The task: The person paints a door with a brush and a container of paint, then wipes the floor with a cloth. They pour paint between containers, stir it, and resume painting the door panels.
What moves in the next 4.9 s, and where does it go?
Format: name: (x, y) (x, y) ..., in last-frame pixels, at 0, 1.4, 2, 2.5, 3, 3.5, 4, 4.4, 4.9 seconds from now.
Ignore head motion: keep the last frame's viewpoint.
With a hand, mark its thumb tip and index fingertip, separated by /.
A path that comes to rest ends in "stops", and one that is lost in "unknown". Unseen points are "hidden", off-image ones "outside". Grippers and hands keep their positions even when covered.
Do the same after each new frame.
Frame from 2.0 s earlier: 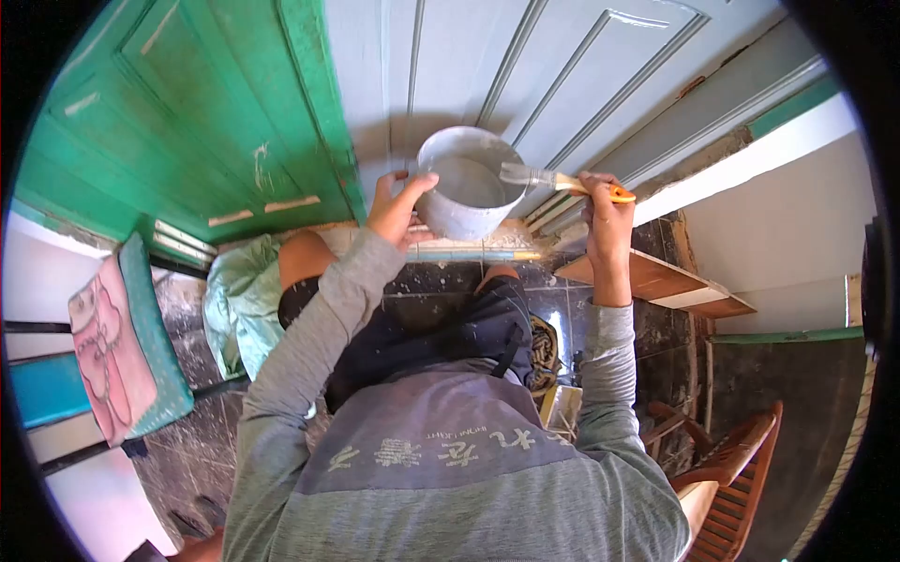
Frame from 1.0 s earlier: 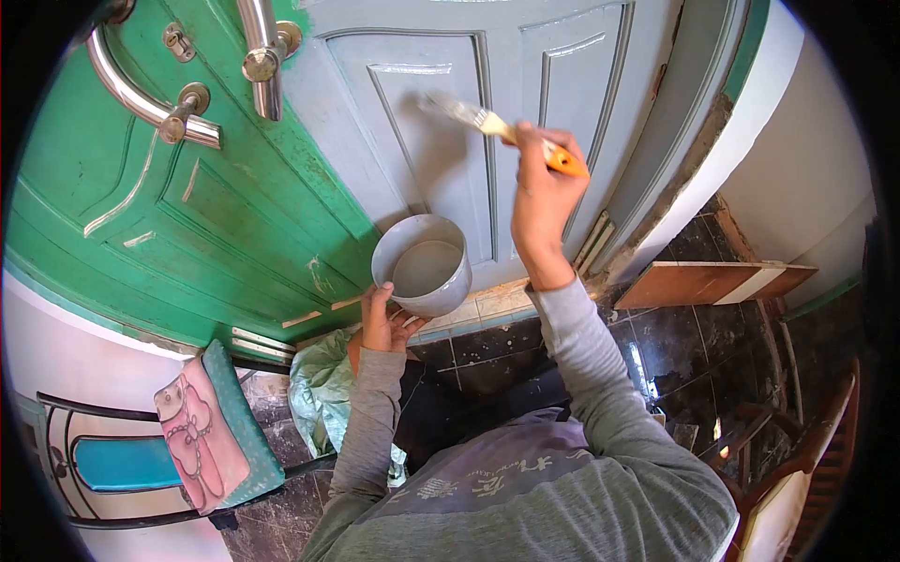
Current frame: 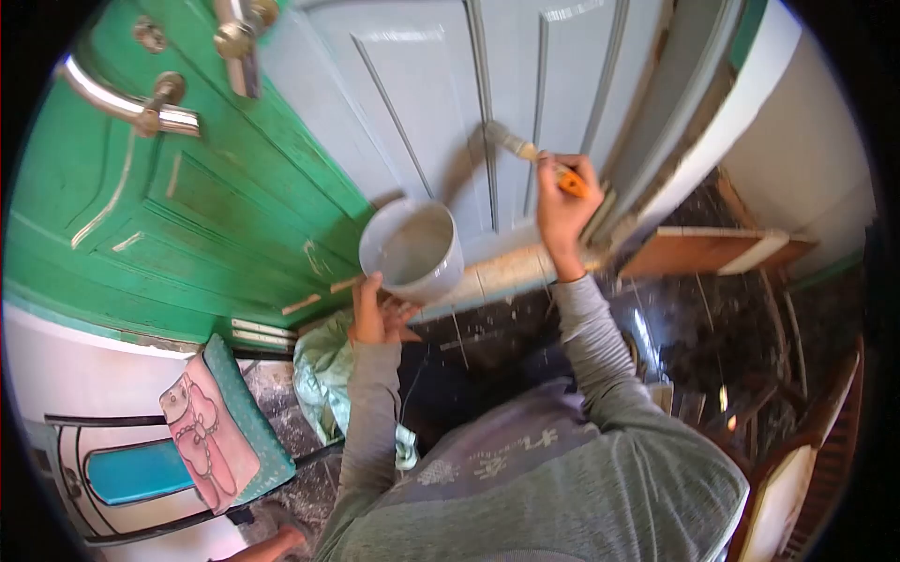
grey plastic paint tub: (412, 250) (606, 320) (647, 357) (679, 382) (678, 392) (680, 389) (676, 386) (674, 384) (682, 380)
orange-handled paintbrush: (534, 155) (674, 428) (670, 417) (667, 427) stops
striped brown and black cloth: (613, 376) (613, 376) (613, 376) (613, 376) (613, 376) (613, 376) (635, 384) (628, 386) (625, 384)
left hand: (372, 276)/(383, 268) (590, 307)/(588, 302) (641, 345)/(633, 333) (677, 377)/(667, 359) (678, 391)/(668, 369) (680, 386)/(668, 367) (676, 381)/(667, 368) (672, 383)/(661, 369) (682, 380)/(672, 362)
right hand: (546, 156)/(550, 164) (675, 428)/(675, 430) (674, 413)/(679, 419) (677, 434)/(673, 432) (672, 447)/(677, 448) (627, 419)/(633, 420) (663, 410)/(664, 412) (655, 405)/(658, 408) (650, 415)/(647, 413)

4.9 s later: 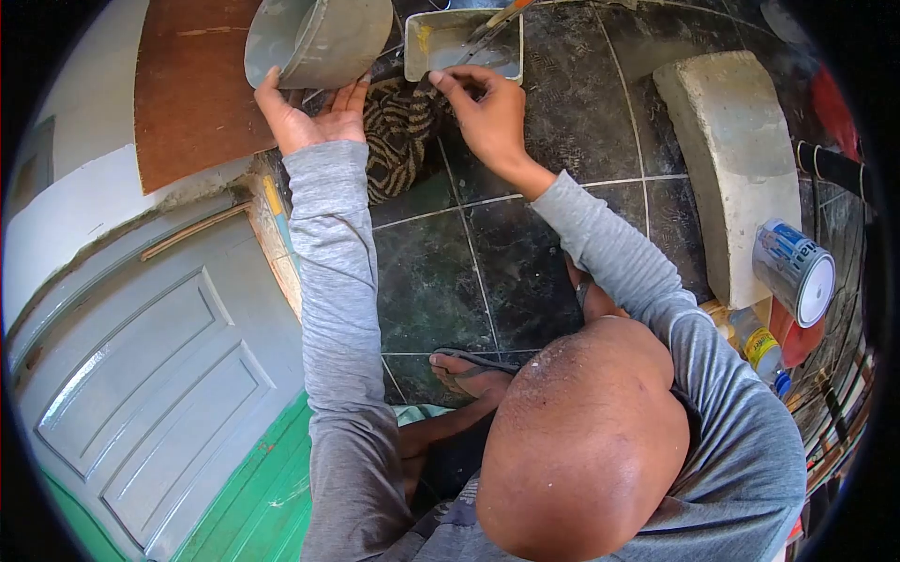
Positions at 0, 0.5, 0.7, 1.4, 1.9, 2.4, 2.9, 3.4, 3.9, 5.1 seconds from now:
grey plastic paint tub: (319, 38) (342, 45) (346, 46) (328, 104) (197, 252) (227, 345) (228, 341) (235, 320) (235, 293) (238, 268)
striped brown and black cloth: (398, 133) (411, 109) (420, 105) (466, 196) (414, 212) (362, 326) (337, 327) (325, 298) (325, 298) (376, 303)
left hand: (271, 71)/(301, 70) (295, 83)/(327, 85) (307, 94)/(333, 90) (304, 155)/(322, 149) (174, 294)/(190, 258) (211, 388)/(220, 346) (228, 384)/(238, 352) (234, 356)/(243, 322) (224, 346)/(253, 293) (351, 299)/(354, 290)
right hand: (440, 80)/(443, 83) (436, 64)/(417, 65) (455, 88)/(419, 68) (516, 169)/(489, 165) (417, 200)/(370, 182) (364, 347)/(353, 329) (329, 275)/(360, 260) (219, 274)/(257, 244) (225, 283)/(246, 258) (255, 267)/(263, 208)

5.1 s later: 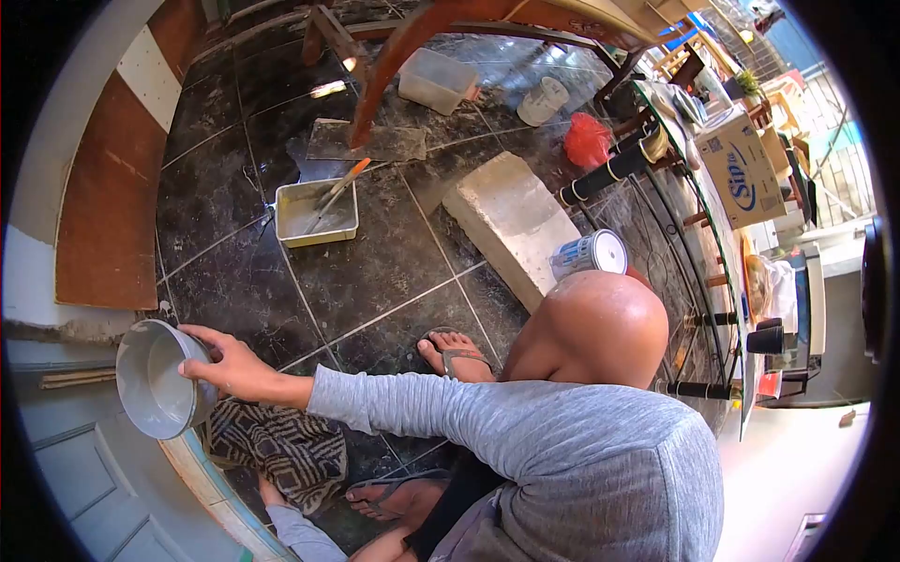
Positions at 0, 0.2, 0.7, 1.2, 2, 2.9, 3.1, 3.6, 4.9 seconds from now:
grey plastic paint tub: (165, 379) (169, 376) (158, 373) (178, 416) (195, 451) (181, 425) (168, 415) (175, 432) (158, 408)
striped brown and black cloth: (278, 447) (269, 453) (269, 457) (251, 467) (246, 476) (251, 478) (250, 481) (240, 465) (244, 453)
left hand: (251, 457)/(248, 453) (224, 477)/(231, 469) (226, 479)/(203, 475) (251, 485)/(243, 461) (242, 472)/(235, 453) (244, 510)/(228, 491) (246, 506)/(235, 491) (225, 476)/(221, 468) (229, 483)/(220, 472)
right hand: (187, 371)/(184, 328) (189, 369)/(186, 320) (189, 362)/(188, 313) (191, 394)/(198, 392) (210, 446)/(207, 429) (185, 404)/(197, 403) (167, 394)/(186, 394) (177, 421)/(191, 409) (149, 401)/(173, 387)

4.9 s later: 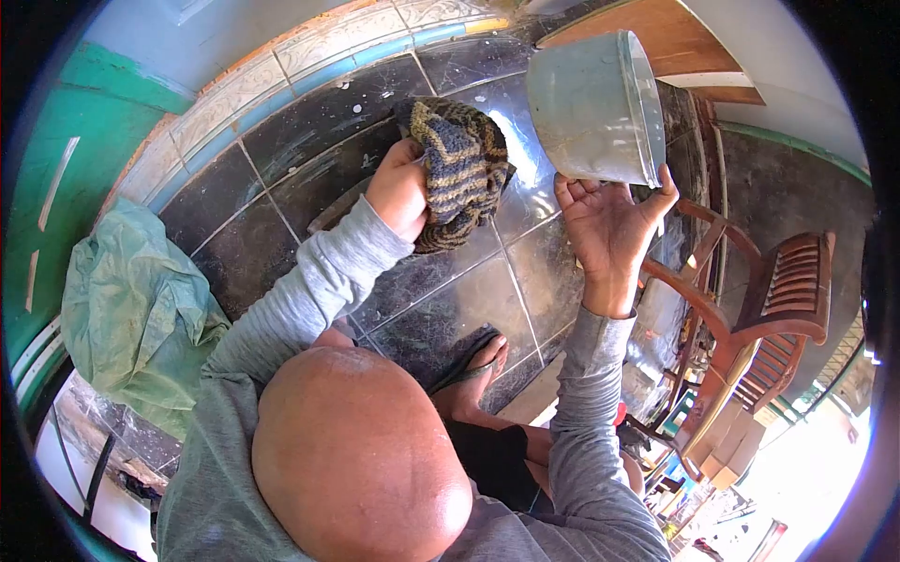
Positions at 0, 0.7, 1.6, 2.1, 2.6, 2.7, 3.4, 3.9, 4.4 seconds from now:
grey plastic paint tub: (596, 110) (751, 319) (686, 467) (670, 470) (675, 470) (677, 466) (683, 447) (673, 423) (659, 414)
striped brown and black cloth: (453, 169) (426, 197) stops
small white plastic cup: hidden hidden hidden hidden (661, 385) (671, 384) (593, 355) (591, 338) (605, 336)
left hand: (444, 151)/(462, 140) (558, 62)/(563, 45) (642, 384)/(646, 381) (631, 390)/(634, 388) (655, 371)/(659, 376) (665, 370)/(668, 377) (580, 344)/(589, 347) (564, 345)/(609, 303) (585, 348)/(617, 315)
right hand: (671, 170)/(601, 138) (784, 371)/(762, 322) (693, 502)/(683, 480) (673, 507)/(666, 487) (678, 503)/(667, 480) (678, 500)/(666, 477) (685, 483)/(667, 457) (673, 460)/(659, 436) (662, 449)/(651, 427)

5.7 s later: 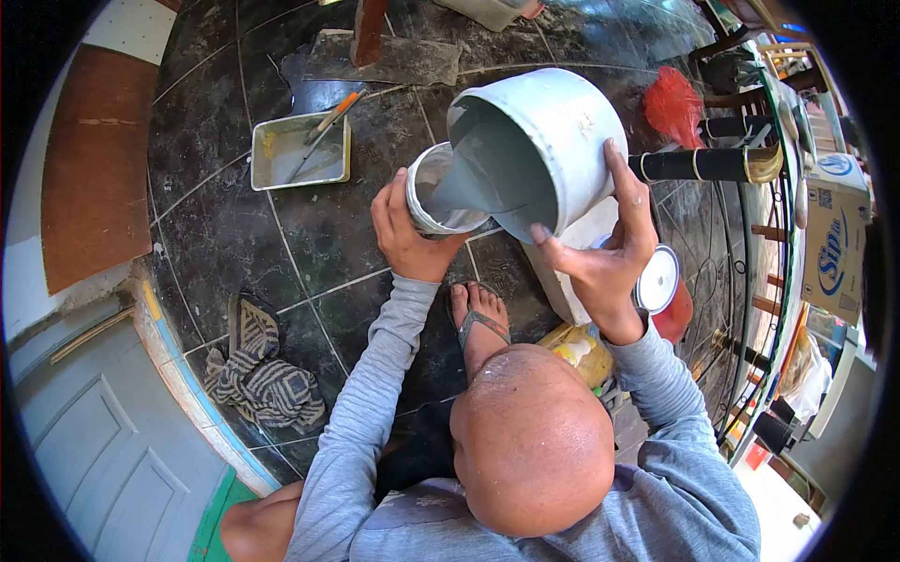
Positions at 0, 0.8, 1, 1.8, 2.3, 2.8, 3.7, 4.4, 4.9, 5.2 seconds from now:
grey plastic paint tub: (539, 155) (470, 160) (442, 171) (433, 166) (441, 168) (438, 168) (449, 155) (459, 157) (515, 128) (493, 93)
small white plastic cup: (443, 191) (440, 175) (440, 178) (446, 172) (443, 173) (436, 174) stops
left hand: (464, 217)/(404, 170) (454, 210)/(389, 173) (451, 210)/(387, 175) (451, 210)/(390, 176) (456, 216)/(378, 179) (296, 374)/(287, 343) (274, 395)/(257, 343) (310, 364)/(304, 318) (271, 346)/(251, 298) (247, 372)/(231, 359)
right hand: (539, 231)/(606, 146) (483, 253)/(499, 193) (469, 244)/(473, 190) (468, 238)/(465, 183) (474, 238)/(470, 187) (475, 238)/(464, 189) (479, 220)/(511, 143) (484, 214)/(531, 130) (590, 161)/(568, 139) (613, 115)/(552, 111)

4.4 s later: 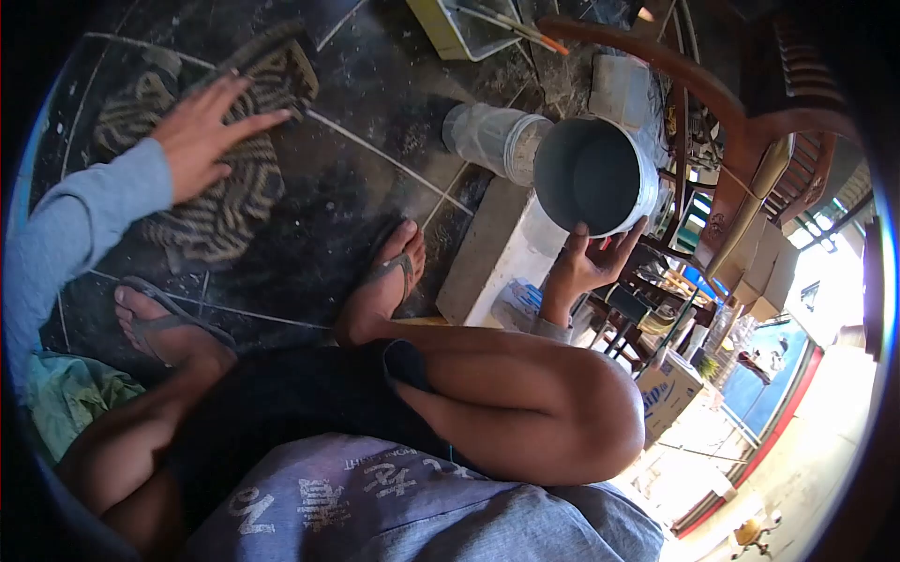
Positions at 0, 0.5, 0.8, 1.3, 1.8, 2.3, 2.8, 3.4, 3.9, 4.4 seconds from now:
grey plastic paint tub: (595, 177) (620, 199) (671, 199) hidden hidden outside hidden hidden hidden hidden
left hand: (210, 172)/(276, 111) (260, 97)/(335, 23) (264, 86)/(261, 38) unknown
right hand: (577, 220)/(642, 218) (643, 257)/(625, 230) (697, 265)/(666, 228) unknown

